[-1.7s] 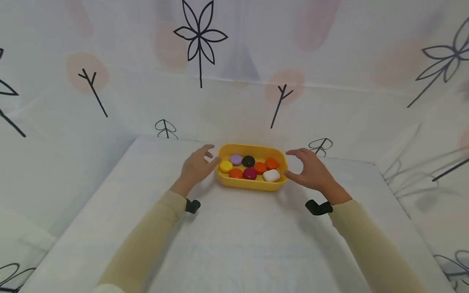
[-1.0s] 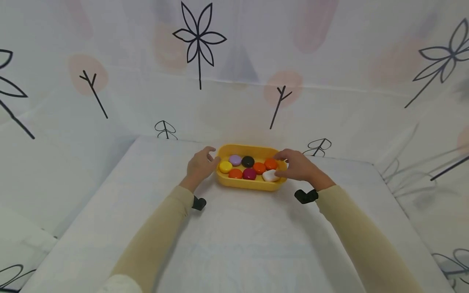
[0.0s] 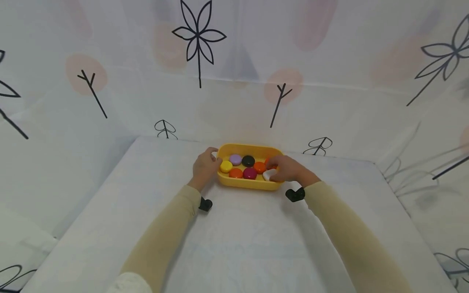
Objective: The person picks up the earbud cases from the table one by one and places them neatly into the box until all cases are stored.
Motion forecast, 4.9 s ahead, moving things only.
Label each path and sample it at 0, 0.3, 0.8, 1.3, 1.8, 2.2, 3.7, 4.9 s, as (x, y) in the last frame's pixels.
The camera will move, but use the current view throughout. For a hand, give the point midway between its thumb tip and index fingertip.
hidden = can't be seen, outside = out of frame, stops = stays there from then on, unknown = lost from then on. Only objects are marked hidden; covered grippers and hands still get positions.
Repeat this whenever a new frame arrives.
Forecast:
white earbud case: (270, 175) (268, 175) (268, 175) (268, 176) (268, 175) (267, 175) (267, 169) (260, 163)
right hand: (274, 174) (273, 176) (272, 176) (273, 176) (272, 177) (272, 177) (270, 171) (263, 164)

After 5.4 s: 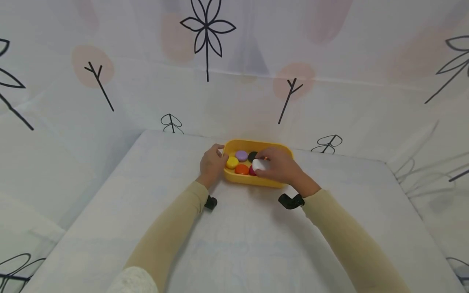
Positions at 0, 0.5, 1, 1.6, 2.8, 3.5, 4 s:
white earbud case: (260, 165) (249, 173) (241, 182) (235, 192) (234, 199) stops
right hand: (263, 167) (252, 174) (244, 184) (237, 195) (235, 202) (235, 199) (241, 185)

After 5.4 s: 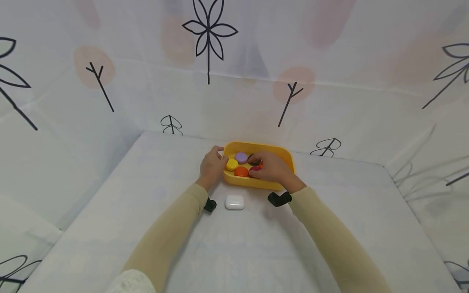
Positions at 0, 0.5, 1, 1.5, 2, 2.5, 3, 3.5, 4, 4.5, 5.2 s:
round magenta earbud case: (255, 170) (255, 170) (255, 171) (254, 170) (255, 169) (256, 168) (257, 165) (256, 165) (255, 171) (253, 182) (254, 197)
right hand: (256, 168) (258, 170) (258, 173) (257, 173) (257, 172) (257, 171) (260, 169) (259, 168) (256, 173) (254, 184) (255, 200)

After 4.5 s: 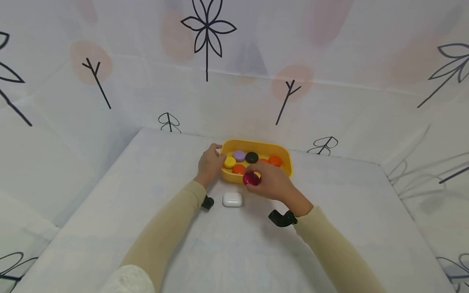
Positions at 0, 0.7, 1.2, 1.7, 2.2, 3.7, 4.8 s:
round magenta earbud case: (251, 179) (251, 195) (250, 197) stops
right hand: (252, 182) (253, 198) (252, 200) (252, 201) (253, 197) (266, 163) (266, 165)

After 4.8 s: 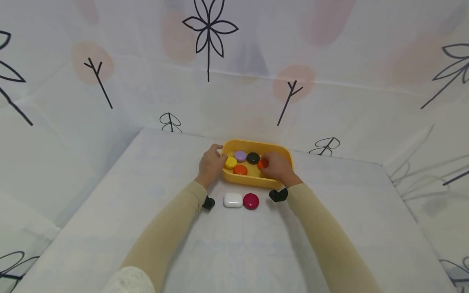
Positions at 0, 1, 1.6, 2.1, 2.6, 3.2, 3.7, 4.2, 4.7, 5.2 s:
round orange earbud case: (263, 164) (262, 164) (263, 161) (263, 160) (262, 160) (262, 162) (265, 171) (269, 180) (269, 191) (267, 196)
right hand: (267, 166) (267, 166) (267, 162) (267, 161) (267, 160) (267, 163) (269, 173) (272, 182) (271, 194) (269, 200)

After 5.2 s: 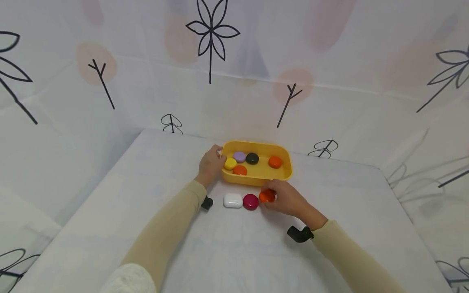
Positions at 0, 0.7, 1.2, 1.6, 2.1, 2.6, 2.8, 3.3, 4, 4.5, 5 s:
right hand: (268, 200) (268, 205) (267, 195) (265, 181) (255, 172) (247, 167) stops

